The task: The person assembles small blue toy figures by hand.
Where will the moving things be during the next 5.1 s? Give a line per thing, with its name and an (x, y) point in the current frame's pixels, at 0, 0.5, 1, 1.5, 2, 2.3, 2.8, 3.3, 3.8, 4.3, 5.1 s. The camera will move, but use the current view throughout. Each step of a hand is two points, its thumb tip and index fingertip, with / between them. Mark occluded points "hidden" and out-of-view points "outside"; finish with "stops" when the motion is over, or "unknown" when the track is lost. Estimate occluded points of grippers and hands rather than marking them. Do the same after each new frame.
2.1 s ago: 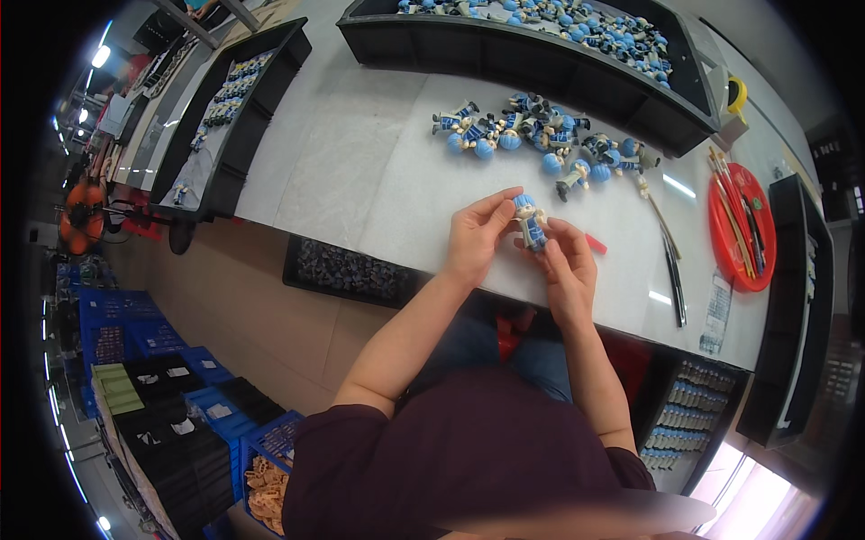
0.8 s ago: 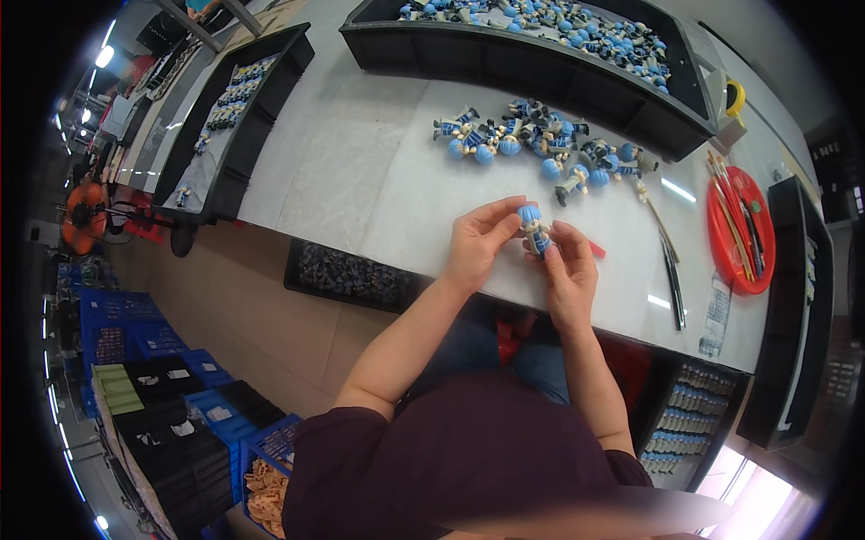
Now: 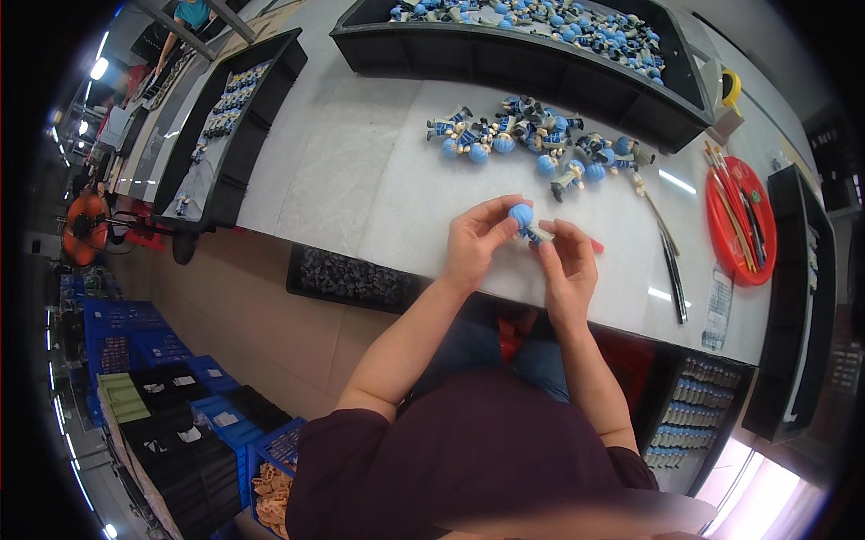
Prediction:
blue-haired toy figure: (528, 225) (535, 227) (532, 227) (530, 226) (531, 228) (528, 231) (577, 260) (701, 461) (676, 463) hidden hidden
blue-haired toy figure: (481, 144) (481, 144) (481, 144) (481, 144) (481, 144) (481, 144) (481, 144) (481, 144) (481, 144) (481, 144) (473, 162)
left hand: (515, 222)/(519, 198) (520, 228)/(524, 199) (519, 230)/(521, 200) (517, 229)/(520, 198) (518, 231)/(524, 201) (515, 236)/(520, 204) (496, 229)/(507, 199) (479, 205)/(490, 188) (480, 202)/(488, 188) (518, 229)/(521, 215) (473, 178)/(466, 161)
right hand: (540, 248)/(556, 223) (535, 254)/(562, 223) (535, 251)/(563, 220) (532, 253)/(563, 220) (537, 252)/(558, 222) (532, 251)/(553, 222) (583, 274)/(599, 270) (696, 464)/(702, 467) (676, 465)/(683, 464) (686, 456)/(688, 468) (640, 306)/(652, 295)

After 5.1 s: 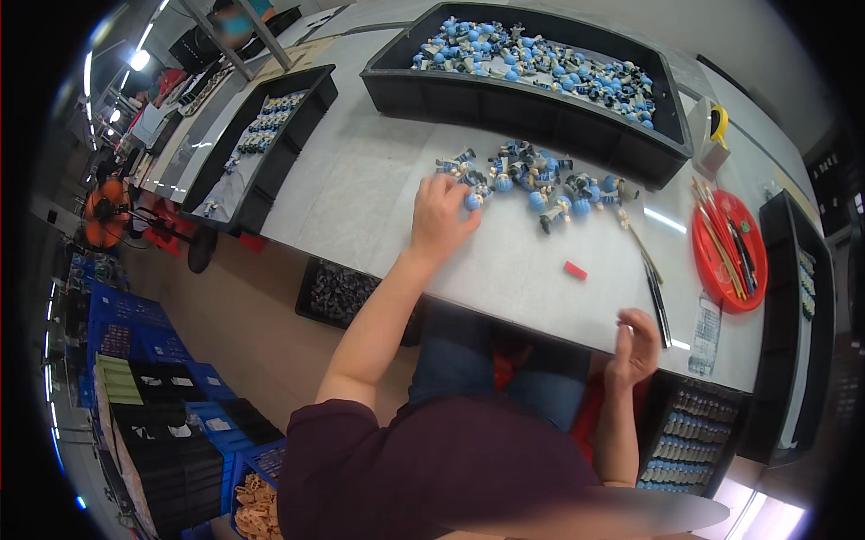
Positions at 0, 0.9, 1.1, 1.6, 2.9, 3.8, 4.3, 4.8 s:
blue-haired toy figure: (474, 196) (517, 258) (516, 257) (520, 258) (530, 265) (525, 272) (520, 276) (518, 277)
left hand: (473, 209)/(468, 195) (504, 244)/(518, 229) (504, 243)/(517, 229) (507, 250)/(516, 232) (512, 258)/(523, 240) (511, 273)/(525, 251) (507, 280)/(521, 259) (508, 282)/(518, 260)
right hand: (623, 327)/(632, 315) (542, 273)/(534, 266) (532, 278)/(532, 264) (528, 282)/(536, 260) (525, 284)/(556, 258) (526, 290)/(553, 264) (523, 293)/(550, 269) (522, 294)/(547, 273)

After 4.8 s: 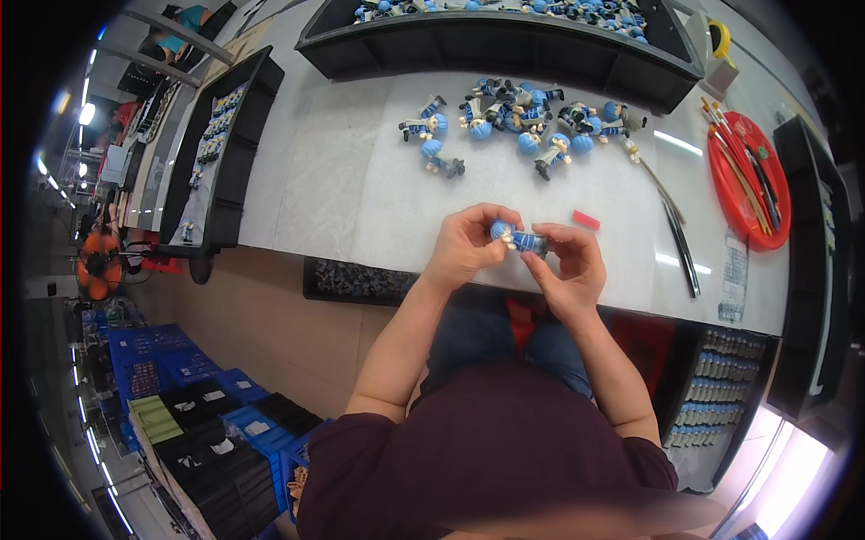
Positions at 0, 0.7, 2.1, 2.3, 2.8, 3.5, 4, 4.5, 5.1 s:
blue-haired toy figure: (518, 239) (518, 219) (515, 223) (516, 223) (516, 223) (513, 221) (516, 221) (521, 231) (528, 225)
left hand: (507, 245)/(515, 219) (502, 204)/(510, 187) (499, 210)/(505, 191) (500, 210)/(506, 192) (502, 212)/(507, 193) (492, 215)/(494, 186) (494, 215)/(500, 186) (504, 212)/(515, 197) (512, 230)/(519, 197)
right hand: (525, 259)/(552, 231) (515, 255)/(542, 214) (513, 256)/(538, 218) (514, 255)/(539, 219) (517, 254)/(539, 218) (529, 252)/(545, 212) (519, 252)/(546, 212) (537, 241)/(547, 214) (546, 239)/(549, 216)

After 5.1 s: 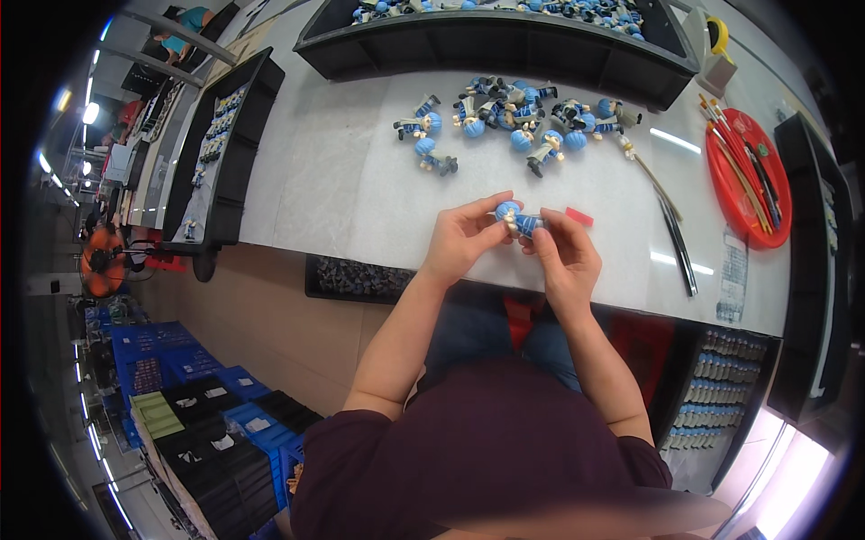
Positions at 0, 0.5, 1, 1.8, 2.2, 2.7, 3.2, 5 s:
left hand: (505, 226)/(512, 194) (502, 234)/(506, 199) (503, 237)/(505, 208) (502, 238)/(500, 209) (502, 238)/(500, 210) (502, 236)/(501, 208) (499, 235)/(500, 205) (490, 219)/(499, 199)
right hand: (538, 235)/(541, 212) (533, 243)/(538, 220) (530, 245)/(532, 223) (529, 242)/(529, 220) (529, 239)/(529, 219) (530, 239)/(530, 217) (530, 242)/(531, 218) (508, 255)/(521, 226)

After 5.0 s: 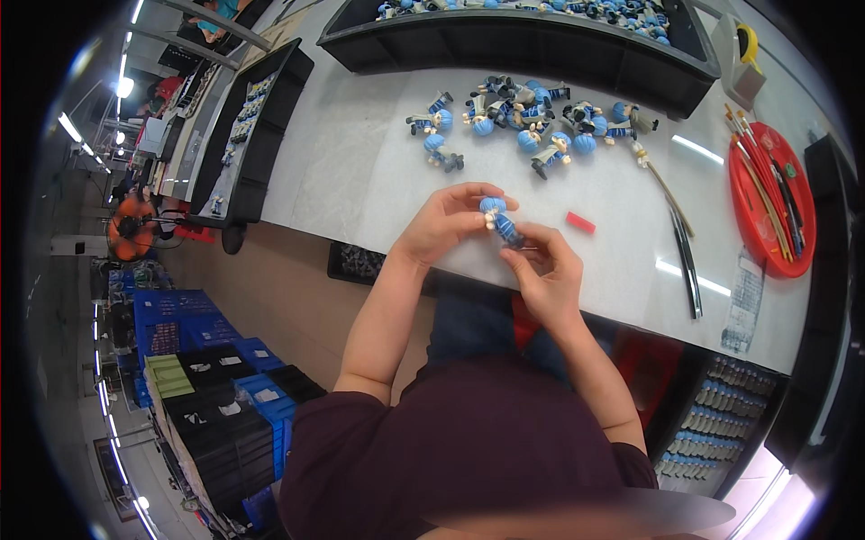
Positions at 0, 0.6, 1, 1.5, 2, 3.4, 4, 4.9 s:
blue-haired toy figure: (501, 223) (503, 223) (506, 227) (510, 227) (504, 230) (709, 460) hidden hidden
blue-haired toy figure: (443, 154) (443, 154) (443, 154) (443, 154) (443, 154) (443, 154) (443, 154) (517, 217)
left hand: (486, 217)/(499, 198) (482, 241)/(479, 197) (485, 246)/(484, 199) (489, 247)/(488, 200) (487, 224)/(487, 202) (528, 223)/(533, 211) (510, 198)/(519, 187) (497, 197)/(510, 181)
right hand: (504, 255)/(519, 227) (513, 247)/(548, 205) (513, 247)/(542, 207) (514, 245)/(539, 210) (513, 263)/(521, 242) (713, 460)/(715, 458) (736, 450)/(741, 453) (544, 219)/(534, 207)

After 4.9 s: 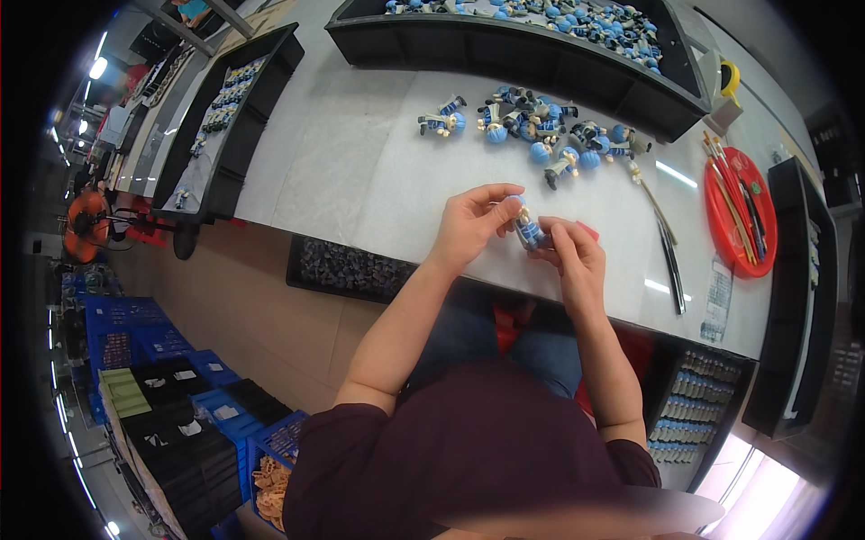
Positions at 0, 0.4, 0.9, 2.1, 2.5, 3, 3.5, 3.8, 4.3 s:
right hand: (557, 228)/(545, 216) (556, 231)/(539, 225) (538, 244)/(536, 222) (533, 252)/(543, 217) (554, 236)/(545, 218) (556, 235)/(545, 216) (544, 243)/(545, 220) (548, 242)/(542, 220) (558, 233)/(543, 219)

